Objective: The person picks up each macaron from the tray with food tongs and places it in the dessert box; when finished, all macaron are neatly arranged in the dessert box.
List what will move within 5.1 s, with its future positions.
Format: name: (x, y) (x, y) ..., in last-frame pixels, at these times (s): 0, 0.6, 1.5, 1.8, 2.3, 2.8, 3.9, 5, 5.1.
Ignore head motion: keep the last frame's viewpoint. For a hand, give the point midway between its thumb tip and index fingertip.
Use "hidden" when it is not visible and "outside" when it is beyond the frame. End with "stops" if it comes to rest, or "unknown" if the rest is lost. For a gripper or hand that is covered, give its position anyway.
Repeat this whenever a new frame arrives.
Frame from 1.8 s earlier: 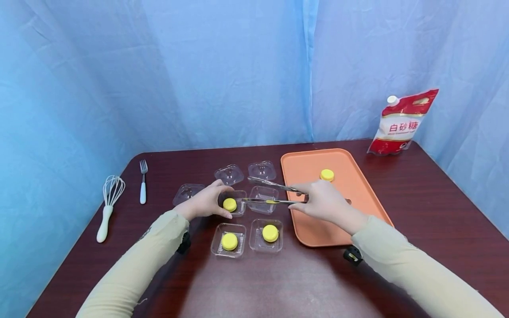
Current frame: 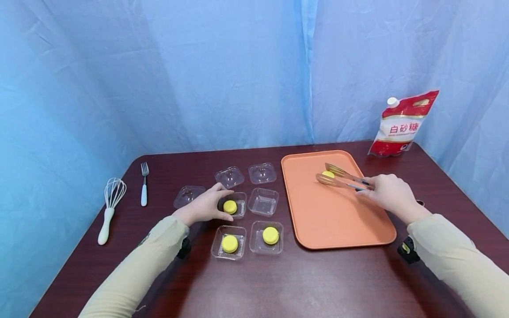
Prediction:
yellow macaron: (328, 176) (329, 174) (328, 174) (329, 174) (328, 175) (328, 174) (327, 173) (315, 172) (313, 172)
left hand: (239, 205) (239, 203) (250, 193) (258, 194) (265, 198) stops
right hand: (363, 187) (364, 190) (364, 189) (364, 190) (364, 190) (363, 191) (362, 189) (354, 187) (351, 187)

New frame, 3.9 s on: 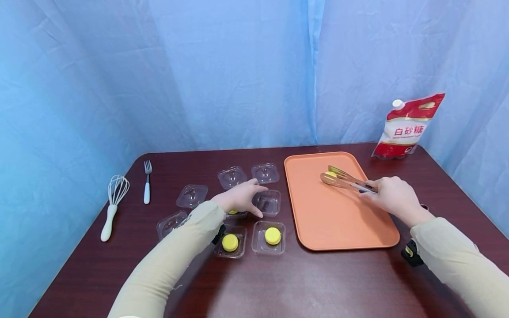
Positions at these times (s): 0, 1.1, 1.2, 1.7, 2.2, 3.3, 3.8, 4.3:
metal food tongs: (370, 188) (362, 186) (361, 186) (351, 190) (340, 196) (316, 205) (312, 206) (309, 205)
yellow macaron: (331, 175) (319, 173) (316, 173) (305, 177) (292, 184) (272, 199) (269, 202) (266, 201)
right hand: (365, 191) (357, 189) (355, 189) (345, 190) (332, 194) (312, 207) (308, 208) (306, 207)

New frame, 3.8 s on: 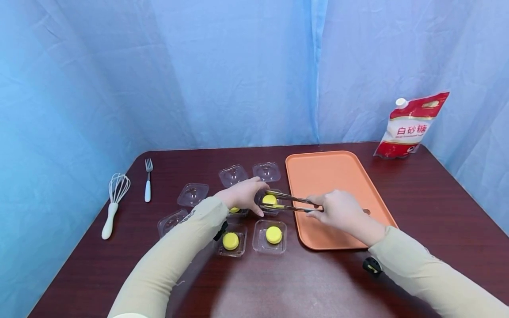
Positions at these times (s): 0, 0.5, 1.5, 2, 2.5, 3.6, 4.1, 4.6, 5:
metal food tongs: (313, 206) (310, 204) (315, 203) (325, 202) (335, 199) (380, 193) (406, 199) (416, 203) (416, 204)
left hand: (272, 201) (272, 201) (272, 200) (272, 201) (271, 200) (241, 194) (217, 204) (194, 211) (183, 217)
right hand: (309, 208) (307, 206) (312, 206) (318, 206) (326, 197) (377, 188) (402, 192) (413, 197) (412, 199)

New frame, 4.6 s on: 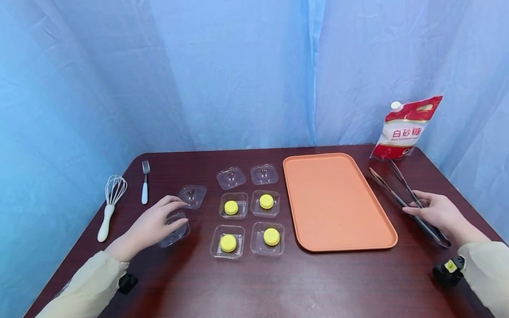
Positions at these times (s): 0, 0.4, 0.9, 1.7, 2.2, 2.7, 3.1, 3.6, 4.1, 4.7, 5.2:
clear plastic lid: (173, 230) (173, 230) (174, 229) (174, 229) (172, 226) (176, 222) (190, 209) (225, 203) (259, 205) (275, 210) (277, 213)
left hand: (192, 213) (181, 219) (181, 228) (183, 234) (178, 232) (183, 227) (193, 217) (224, 212) (254, 214) (271, 218) (274, 208)
right hand: (409, 199) (407, 200) (415, 202) (420, 193) (401, 188) (366, 192) (347, 189) (318, 197) (295, 203) (286, 217) (287, 212)

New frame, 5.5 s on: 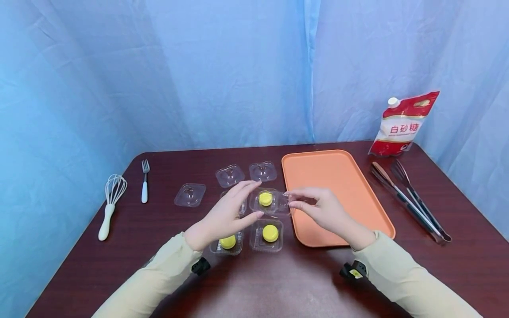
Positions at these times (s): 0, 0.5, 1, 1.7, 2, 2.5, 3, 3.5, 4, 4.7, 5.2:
clear plastic lid: (278, 203) (273, 206) (271, 214) (268, 219) (268, 221) (266, 226) (267, 232) stops
left hand: (267, 198) (270, 211) (270, 215) (267, 219) (266, 218) (265, 223) (264, 230) (265, 232) stops
right hand: (291, 199) (291, 196) (287, 201) (281, 218) (278, 219) (275, 225) (274, 232) (274, 235) stops

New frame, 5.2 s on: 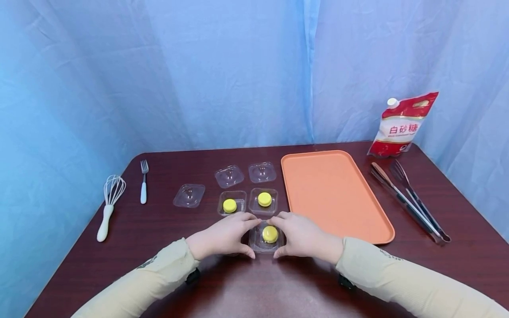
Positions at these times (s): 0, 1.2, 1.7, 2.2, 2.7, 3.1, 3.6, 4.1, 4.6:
left hand: (262, 236) (230, 203) (215, 204) (204, 201) stops

